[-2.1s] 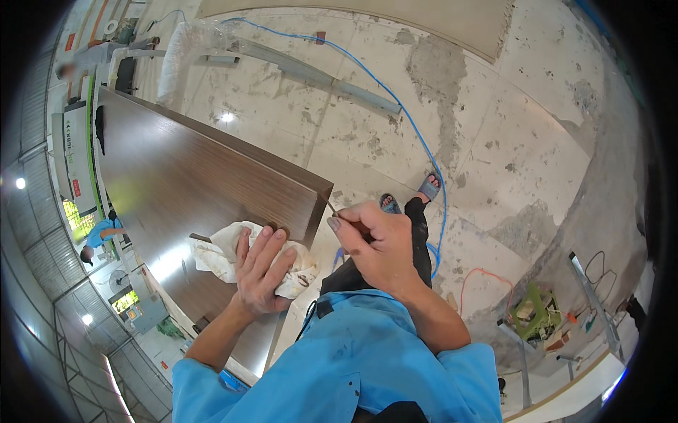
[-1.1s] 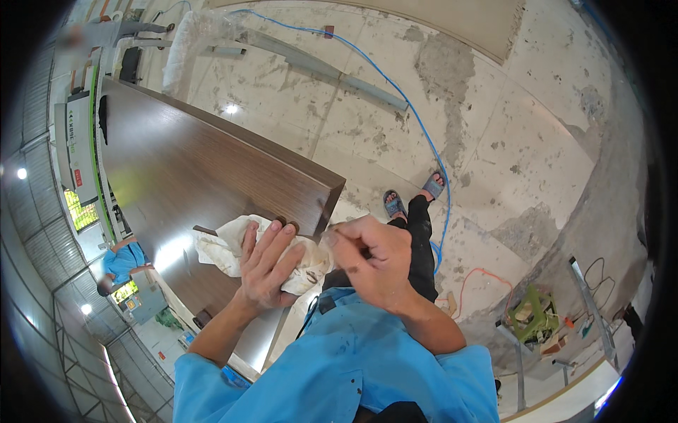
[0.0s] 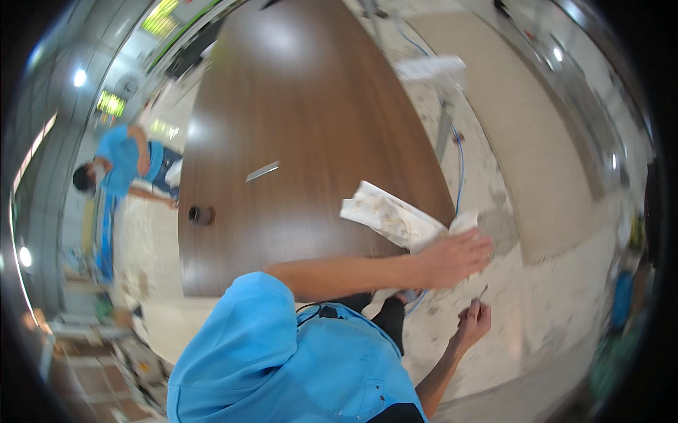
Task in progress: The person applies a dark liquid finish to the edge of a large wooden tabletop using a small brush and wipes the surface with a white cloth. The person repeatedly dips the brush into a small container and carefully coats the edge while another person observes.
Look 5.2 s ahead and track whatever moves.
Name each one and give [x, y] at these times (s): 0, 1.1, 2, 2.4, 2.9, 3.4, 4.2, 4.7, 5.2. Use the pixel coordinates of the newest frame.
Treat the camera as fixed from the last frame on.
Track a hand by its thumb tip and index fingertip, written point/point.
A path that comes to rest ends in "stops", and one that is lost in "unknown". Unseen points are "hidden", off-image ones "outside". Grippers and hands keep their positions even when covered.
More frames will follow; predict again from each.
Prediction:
small thin brush: [480, 296] [459, 230] [339, 242] [315, 255] [236, 262] [249, 276] [362, 314] [446, 285] [435, 272]
stained white cloth: [403, 222] [199, 270] [208, 248] [205, 243] [202, 267] [203, 270] [253, 265] [317, 237] [327, 237]
small jar of dark finish: [201, 215] [201, 215] [210, 184] [217, 191] [230, 254] [234, 265] [319, 284] [357, 201] [373, 210]
left hand: [465, 272]/[486, 259] [215, 215]/[195, 217] [224, 185]/[209, 186] [230, 193]/[219, 190] [252, 268]/[226, 238] [257, 277]/[227, 251] [334, 299]/[324, 254] [353, 203]/[339, 180] [358, 215]/[347, 183]
right hand: [476, 299]/[470, 304] [456, 240]/[454, 232] [339, 250]/[343, 249] [314, 262]/[318, 260] [243, 268]/[236, 263] [254, 281]/[249, 277] [364, 325]/[362, 323] [440, 292]/[435, 287] [432, 280]/[427, 277]

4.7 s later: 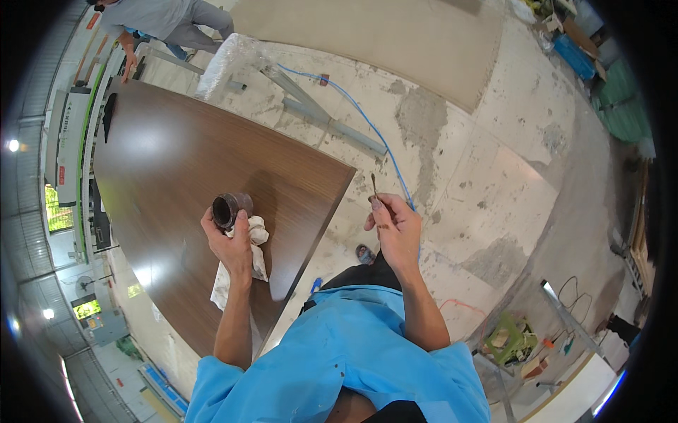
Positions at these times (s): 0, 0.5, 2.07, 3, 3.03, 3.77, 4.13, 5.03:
small thin brush: [375, 191] [355, 192] [353, 197] [386, 191] [390, 189] [473, 162] [383, 70] [341, 74]
stained white cloth: [244, 259] [247, 252] [250, 247] [288, 215] [286, 211] [252, 255] [252, 230] [322, 191]
small jar of dark finish: [231, 208] [247, 202] [245, 190] [243, 191] [243, 191] [243, 191] [243, 191] [292, 177]
left hand: [239, 211]/[220, 205] [253, 214]/[225, 201] [248, 204]/[222, 196] [345, 211]/[350, 194] [349, 204]/[352, 187] [278, 240]/[253, 232] [293, 188]/[235, 192] [320, 163]/[283, 195]
right hand: [375, 201]/[369, 202] [357, 201]/[354, 202] [358, 202]/[361, 203] [387, 199]/[387, 203] [391, 198]/[390, 203] [468, 169]/[462, 167] [387, 77]/[386, 83] [343, 76]/[339, 82]

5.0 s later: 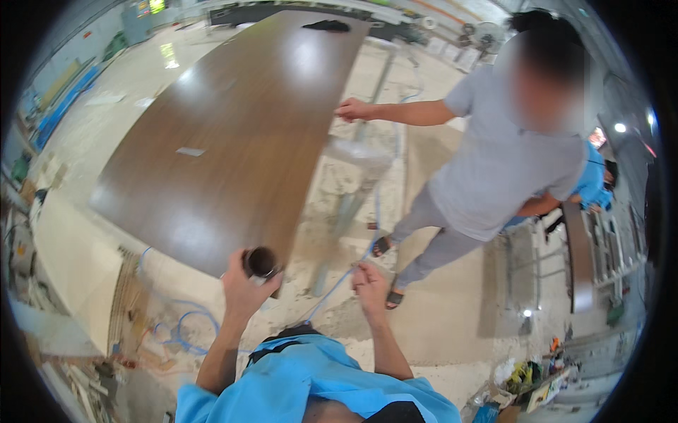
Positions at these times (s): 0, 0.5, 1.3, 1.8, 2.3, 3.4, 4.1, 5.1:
small thin brush: [357, 266] [364, 292] [387, 232] [373, 225] [379, 231] [348, 232] [378, 167] [409, 132]
stained white cloth: [257, 279] [300, 355] [334, 268] [318, 272] [318, 277] hidden hidden hidden
small jar of dark finish: [261, 263] [307, 321] [342, 245] [356, 232] [361, 235] [319, 269] [322, 272] [324, 273]
left hand: [278, 273]/[249, 250] [316, 324]/[295, 300] [350, 254]/[319, 237] [359, 251]/[333, 228] [359, 257]/[338, 230] [333, 274]/[296, 267] [331, 279]/[300, 268] [326, 279]/[303, 265]
right hand: [355, 270]/[351, 266] [365, 298]/[361, 296] [386, 237]/[384, 232] [383, 226]/[380, 220] [381, 233]/[381, 229] [356, 238]/[352, 235] [381, 169]/[380, 162] [408, 139]/[412, 124]

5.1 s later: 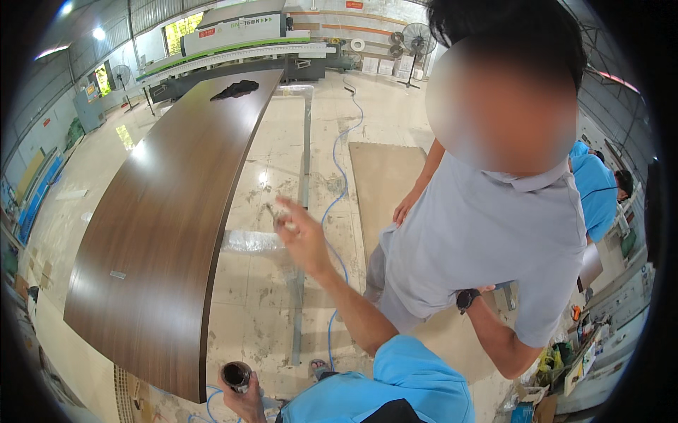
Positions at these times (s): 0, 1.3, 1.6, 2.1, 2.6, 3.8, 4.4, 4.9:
small thin brush: [278, 217] [236, 327] [230, 332] [225, 332] [226, 322] [225, 311] [228, 288] [226, 318]
small jar of dark finish: [236, 376] outside [250, 420] [248, 412] [248, 411] [249, 404] stops
left hand: [249, 376]/[224, 367] [258, 420]/[224, 415] [267, 419]/[233, 410] [265, 413]/[231, 403] [266, 411]/[232, 401] [266, 405]/[233, 395] [267, 400]/[233, 391] [267, 399]/[232, 390]
right hand: [278, 225]/[280, 204] [239, 330]/[236, 327] [235, 334]/[233, 332] [229, 335]/[228, 331] [230, 328]/[229, 325] [229, 311]/[228, 308] [230, 292]/[231, 289] [231, 318]/[230, 315]

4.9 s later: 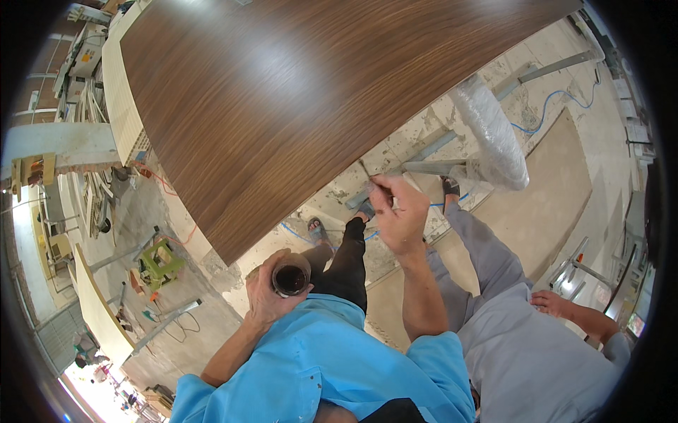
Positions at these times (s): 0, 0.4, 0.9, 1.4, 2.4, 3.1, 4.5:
small thin brush: [369, 176] [363, 180] [355, 187] [341, 200] [322, 223] [297, 235] [258, 266]
small jar of dark finish: [290, 276] [288, 280] [285, 282] [285, 284] [281, 288] [270, 287] [261, 291]
left hand: [310, 287]/[282, 252] [305, 293]/[280, 258] [303, 295]/[277, 260] [302, 297]/[276, 263] [298, 299]/[270, 266] [286, 299]/[258, 268] [276, 300]/[248, 273]
right hand: [374, 183]/[377, 178] [368, 186]/[371, 181] [359, 194]/[361, 189] [338, 214]/[341, 209] [314, 226]/[317, 223] [293, 248]/[298, 243] [263, 272]/[267, 269]

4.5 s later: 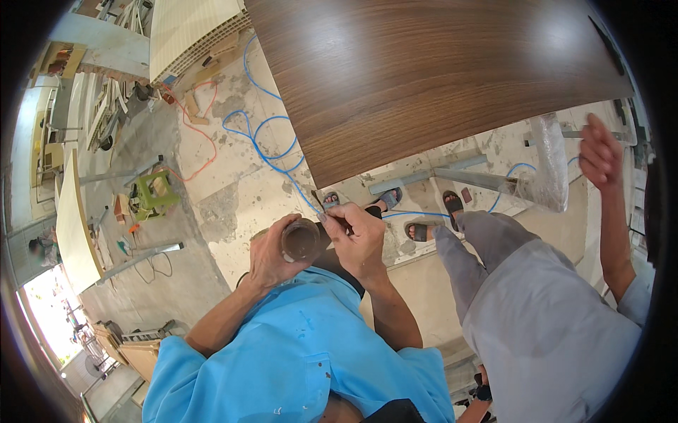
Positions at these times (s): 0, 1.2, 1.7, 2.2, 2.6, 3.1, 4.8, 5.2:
small thin brush: [322, 207] [440, 158] [482, 146] [506, 138] [517, 136] [504, 136] [482, 153] [474, 152]
small jar of dark finish: [301, 240] [312, 233] [329, 230] [345, 226] [358, 221] [371, 214] [391, 218] [393, 215]
left hand: [312, 256]/[294, 216] [325, 251]/[311, 210] [343, 246]/[331, 204] [357, 241]/[347, 199] [371, 238]/[361, 193] [383, 233]/[375, 187] [400, 238]/[395, 190] [403, 234]/[397, 185]
right hand: [326, 215]/[333, 213] [436, 164]/[440, 165] [474, 154]/[478, 153] [502, 143]/[504, 144] [515, 140]/[515, 140] [507, 141]/[508, 141] [487, 157]/[492, 161] [473, 159]/[477, 159]

